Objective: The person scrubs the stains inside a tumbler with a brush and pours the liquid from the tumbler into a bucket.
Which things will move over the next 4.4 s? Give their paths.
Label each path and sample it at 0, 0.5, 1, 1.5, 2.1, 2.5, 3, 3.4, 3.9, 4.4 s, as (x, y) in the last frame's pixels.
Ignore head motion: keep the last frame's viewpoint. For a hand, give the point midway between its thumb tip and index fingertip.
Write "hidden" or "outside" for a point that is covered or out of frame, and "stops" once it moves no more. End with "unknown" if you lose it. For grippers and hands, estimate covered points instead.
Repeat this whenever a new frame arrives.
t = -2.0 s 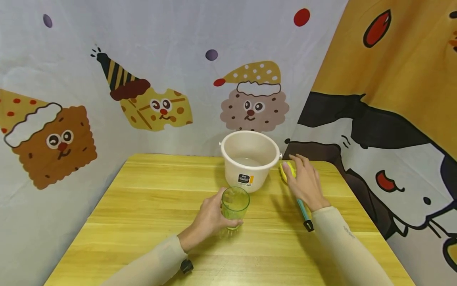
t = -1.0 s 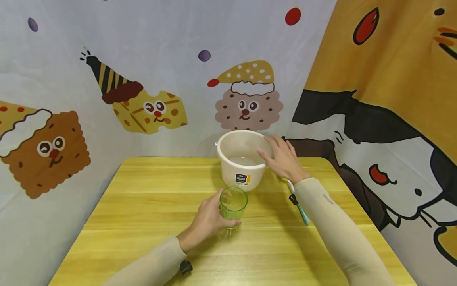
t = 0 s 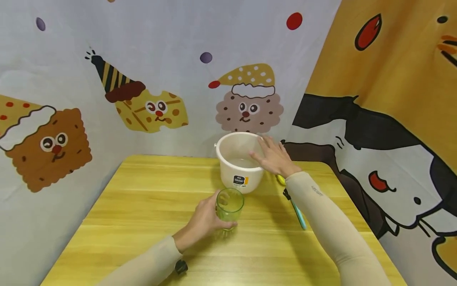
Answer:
green translucent tumbler: (228, 208) (229, 208) (229, 208) (229, 208) (229, 205) (227, 192) (222, 178) (217, 165) (216, 154) (218, 143)
left hand: (234, 211) (234, 211) (234, 211) (234, 211) (233, 208) (230, 195) (224, 182) (219, 170) (217, 156) (219, 144)

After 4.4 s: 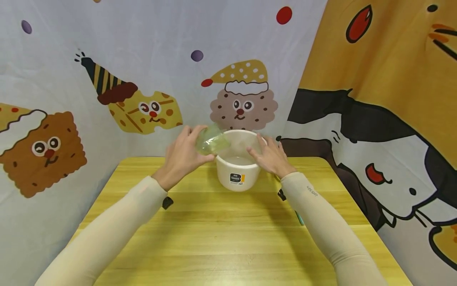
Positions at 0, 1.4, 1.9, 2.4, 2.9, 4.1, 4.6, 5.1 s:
green translucent tumbler: (211, 141) (218, 132) (219, 134) (222, 136) (219, 139) (214, 147) (210, 155) (205, 165)
left hand: (213, 142) (221, 132) (222, 127) (222, 130) (219, 133) (214, 150) (209, 159) (205, 168)

